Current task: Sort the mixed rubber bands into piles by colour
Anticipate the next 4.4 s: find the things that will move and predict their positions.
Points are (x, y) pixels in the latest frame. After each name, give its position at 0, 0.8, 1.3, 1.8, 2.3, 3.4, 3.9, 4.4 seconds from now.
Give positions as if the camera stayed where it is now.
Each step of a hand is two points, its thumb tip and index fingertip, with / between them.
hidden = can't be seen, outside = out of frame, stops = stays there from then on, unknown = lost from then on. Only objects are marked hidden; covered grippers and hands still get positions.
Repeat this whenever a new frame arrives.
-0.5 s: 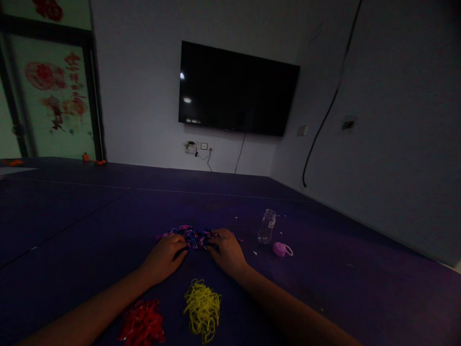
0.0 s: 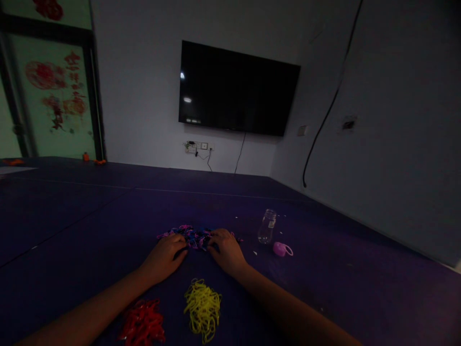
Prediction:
left hand: (186, 251)/(189, 254) (185, 251)/(189, 254) (185, 251)/(191, 253) (185, 251)/(190, 254) (185, 251)/(189, 255) (185, 252)/(189, 255) (186, 251)/(190, 255) (189, 253)/(197, 248)

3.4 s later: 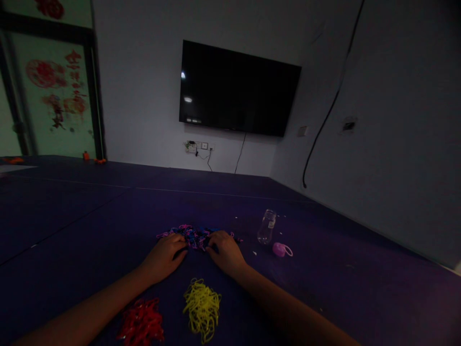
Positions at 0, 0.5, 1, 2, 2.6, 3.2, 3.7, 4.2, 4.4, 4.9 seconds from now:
left hand: (185, 251)/(189, 254) (185, 251)/(190, 254) (188, 252)/(196, 248) (191, 259)/(207, 250) (181, 242)/(188, 231) (188, 255)/(202, 252) (188, 255)/(203, 252) (188, 255)/(203, 251) stops
right hand: (209, 249)/(208, 250) (206, 251)/(207, 252) (205, 245)/(204, 245) (203, 248)/(202, 252) (203, 249)/(198, 253) (205, 251)/(197, 255) (205, 250)/(197, 254) (205, 249)/(198, 252) (204, 248)/(198, 250) (205, 248)/(198, 247)

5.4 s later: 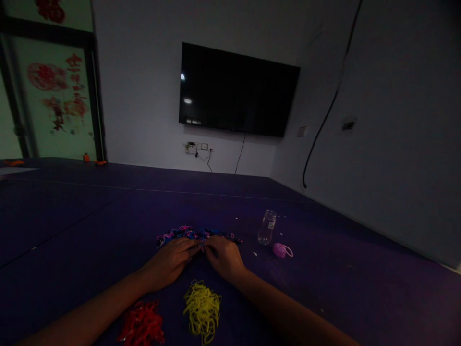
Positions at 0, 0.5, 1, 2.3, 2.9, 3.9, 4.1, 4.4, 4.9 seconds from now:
left hand: (189, 258)/(206, 252) (184, 249)/(195, 239) (185, 252)/(195, 248) (183, 258)/(202, 247) (190, 263)/(207, 247) (183, 247)/(190, 238) (186, 252)/(195, 244) (188, 261)/(206, 254) (188, 262)/(207, 255)
right hand: (208, 248)/(201, 250) (205, 252)/(200, 251) (203, 254)/(206, 260) (208, 244)/(203, 245) (205, 248)/(201, 245) (207, 248)/(205, 250) (206, 249)/(205, 250) (207, 252)/(203, 254) (204, 253)/(203, 254)

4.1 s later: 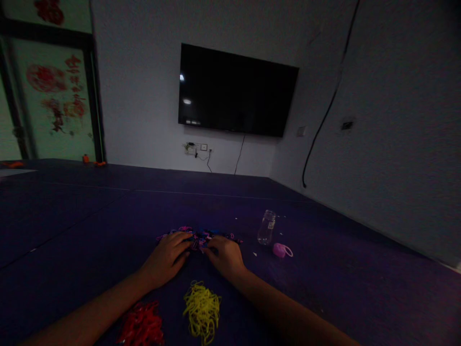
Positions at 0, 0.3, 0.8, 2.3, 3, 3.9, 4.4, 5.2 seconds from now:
left hand: (186, 252)/(195, 245) (187, 262)/(206, 255) (188, 263)/(207, 256) (189, 264)/(204, 254) (189, 267)/(206, 255) (188, 265)/(203, 251) (186, 254)/(198, 242) (185, 255)/(195, 247)

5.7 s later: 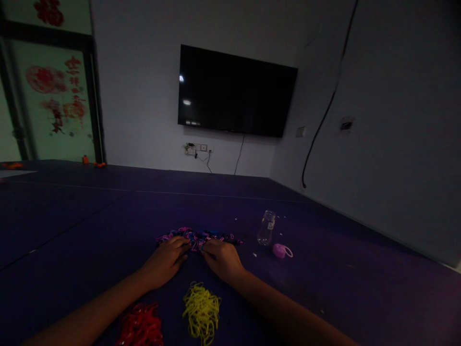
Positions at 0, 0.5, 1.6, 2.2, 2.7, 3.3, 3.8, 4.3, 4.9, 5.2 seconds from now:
left hand: (185, 256)/(196, 249) (185, 256)/(195, 249) (187, 257)/(199, 250) (186, 263)/(205, 257) (186, 260)/(204, 249) stops

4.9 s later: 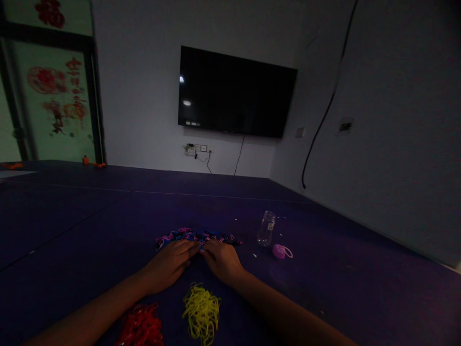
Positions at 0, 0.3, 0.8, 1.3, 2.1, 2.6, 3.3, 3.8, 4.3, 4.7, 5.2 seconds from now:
left hand: (185, 263)/(205, 249) (186, 261)/(203, 249) (185, 258)/(194, 250) (185, 257)/(193, 248) (185, 257)/(193, 248) (188, 258)/(198, 249) (187, 263)/(206, 253) (187, 258)/(200, 247) (187, 261)/(203, 250) stops
right hand: (203, 251)/(201, 256) (205, 248)/(209, 255) (205, 248)/(209, 257) (214, 242)/(212, 248) (213, 248)/(212, 250) (213, 243)/(211, 246) (207, 247)/(206, 250) (211, 244)/(209, 247) (205, 248)/(204, 254) stops

